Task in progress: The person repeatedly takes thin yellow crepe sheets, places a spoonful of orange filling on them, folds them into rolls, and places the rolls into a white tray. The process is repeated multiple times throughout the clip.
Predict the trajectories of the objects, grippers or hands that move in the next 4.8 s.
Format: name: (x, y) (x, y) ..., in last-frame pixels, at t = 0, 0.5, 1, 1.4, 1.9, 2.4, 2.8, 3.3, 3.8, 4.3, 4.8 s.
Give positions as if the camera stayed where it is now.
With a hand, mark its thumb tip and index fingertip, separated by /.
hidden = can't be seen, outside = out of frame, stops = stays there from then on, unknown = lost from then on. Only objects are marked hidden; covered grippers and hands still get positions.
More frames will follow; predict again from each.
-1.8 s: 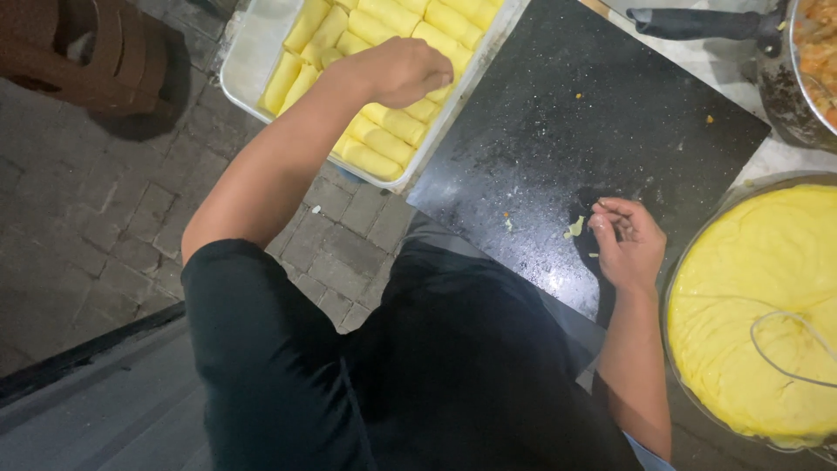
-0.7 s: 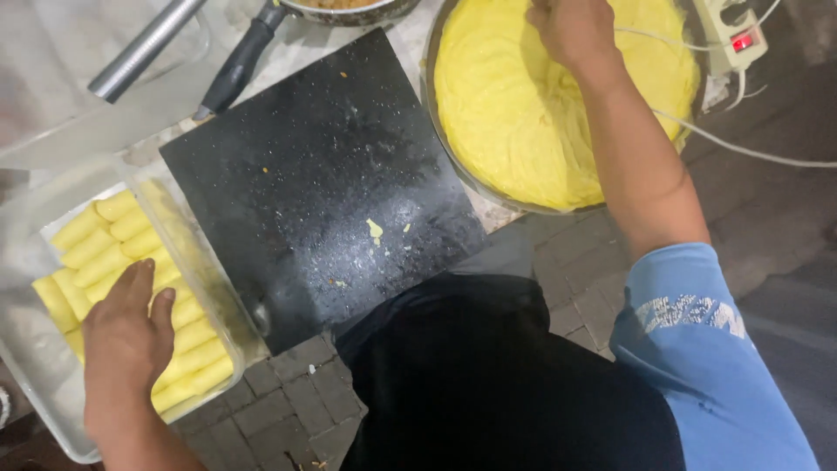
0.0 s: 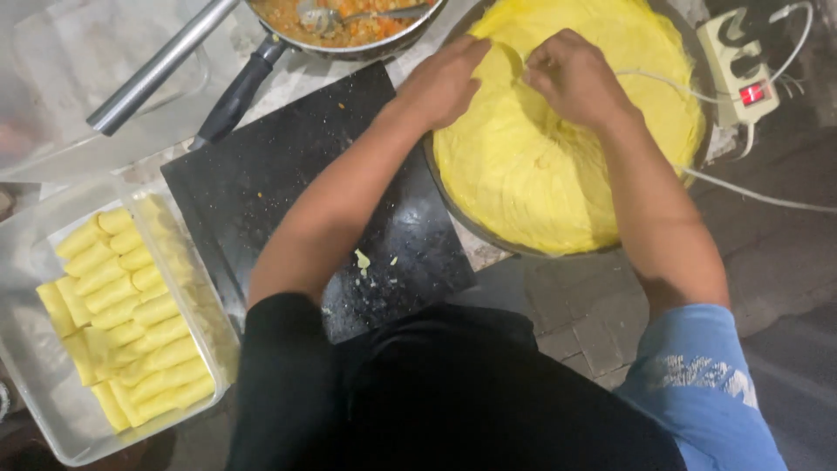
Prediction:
thin yellow crepe sheet: (526, 79) (522, 47) (505, 86) (505, 130) (408, 231) (321, 259) (306, 249) stops
metal spoon: (353, 17) (353, 17) (353, 17) hidden hidden hidden hidden hidden (340, 12) (378, 35) (378, 37)
left hand: (472, 80)/(484, 39) (489, 52)/(490, 55) (467, 90)/(476, 73) (466, 139)/(469, 128) (350, 271)/(346, 266) (274, 273)/(272, 261) (265, 274)/(236, 264) (314, 321)/(301, 308) (306, 311)/(298, 303) stops
right hand: (528, 70)/(533, 68) (520, 79)/(537, 23) (531, 98)/(533, 83) (534, 134)/(542, 114) (452, 186)/(471, 167) (295, 228)/(287, 204) (305, 216)/(297, 201) (404, 3)/(425, 6) (364, 4)/outside (404, 29)/(400, 23) (410, 31)/(412, 49)

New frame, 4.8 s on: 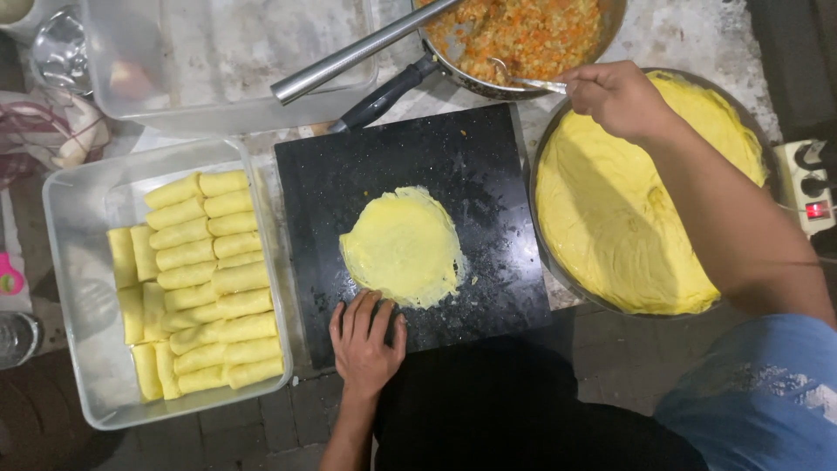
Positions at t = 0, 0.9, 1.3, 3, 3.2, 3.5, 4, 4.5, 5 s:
metal spoon: (523, 80) (452, 257) (444, 256) hidden hidden hidden hidden hidden hidden
spoonful of orange filling: (498, 69) (426, 257) (412, 269) (411, 279) (418, 280) (418, 278) (410, 279) stops
left hand: (399, 313)/(392, 302) (391, 324)/(383, 311) (402, 307)/(400, 293) (408, 295)/(391, 259) (414, 288)/(406, 270) (401, 294)/(402, 267) (397, 294)/(392, 274) (409, 312)/(400, 301) (406, 296)/(399, 296)
right hand: (574, 83)/(564, 98) (490, 286)/(479, 278) (477, 291)/(469, 279) unknown

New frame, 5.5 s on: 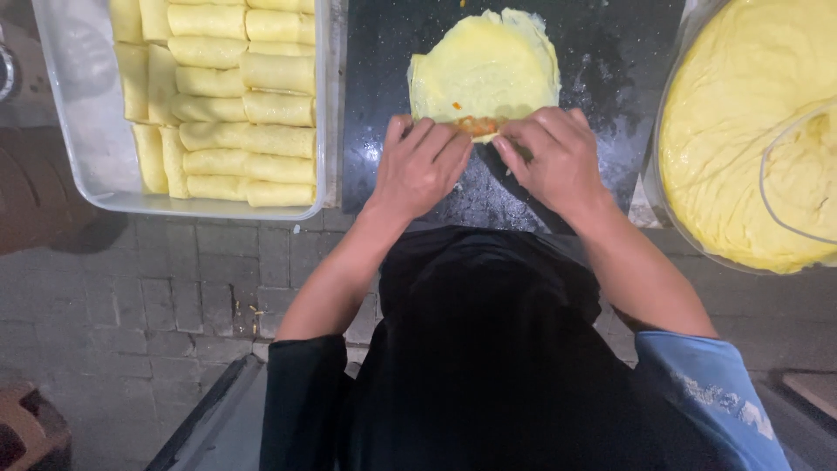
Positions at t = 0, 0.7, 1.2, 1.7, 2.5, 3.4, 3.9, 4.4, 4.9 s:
thin yellow crepe sheet: (484, 76) (484, 65) (483, 72) (488, 64) (489, 59) (486, 60) (490, 47) (490, 50) (497, 46)
left hand: (472, 143)/(468, 140) (478, 125)/(477, 100) (422, 121)/(419, 119) (478, 122)/(483, 115) (480, 84)/(493, 46) (475, 106)/(478, 89) (487, 99)/(486, 60) (484, 78)/(487, 59) (514, 80)/(513, 32)
right hand: (498, 138)/(508, 133) (496, 123)/(494, 99) (535, 129)/(542, 124) (500, 133)/(499, 123) (504, 71)/(507, 69) (496, 109)/(504, 92) (506, 45)/(520, 34) (499, 79)/(500, 52) (518, 29)/(516, 23)

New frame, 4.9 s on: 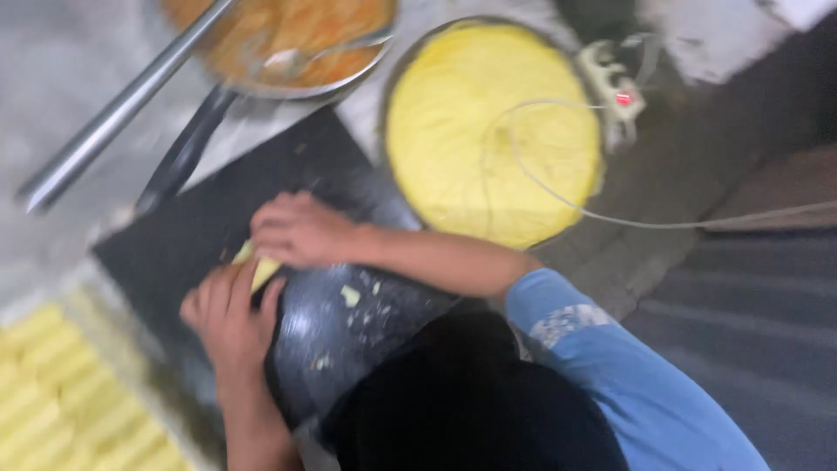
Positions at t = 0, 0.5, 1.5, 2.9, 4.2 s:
thin yellow crepe sheet: (259, 267) (260, 256) (233, 267) (252, 255) (252, 399)
left hand: (284, 280)/(255, 260) (258, 270)/(242, 259) (220, 277)/(201, 265) (258, 272)/(233, 250) (261, 435)/(244, 385)
right hand: (258, 254)/(257, 248) (261, 268)/(242, 235) (247, 247)/(240, 241) (266, 265)/(241, 237) (282, 390)/(244, 368)

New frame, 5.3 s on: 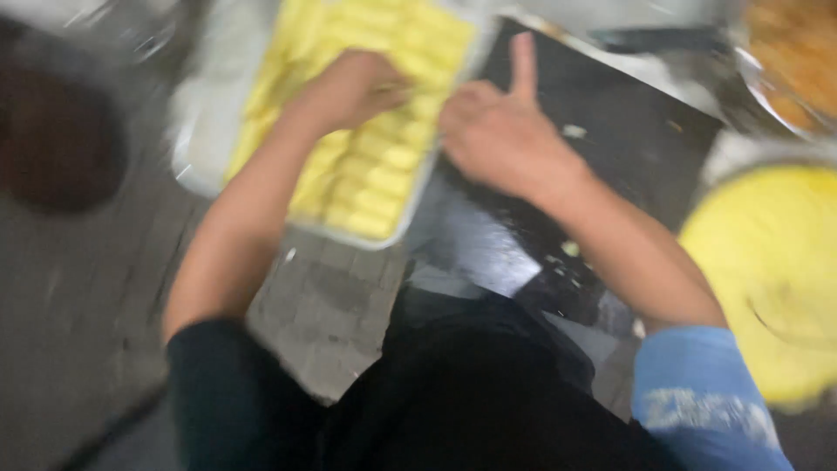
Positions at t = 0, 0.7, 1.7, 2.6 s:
thin yellow crepe sheet: hidden hidden (834, 198) (813, 202)
left hand: (410, 94)/(406, 88) (685, 192)/(688, 175) (797, 164)/(795, 178) (776, 197)/(776, 191)
right hand: (453, 136)/(461, 136) outside outside outside

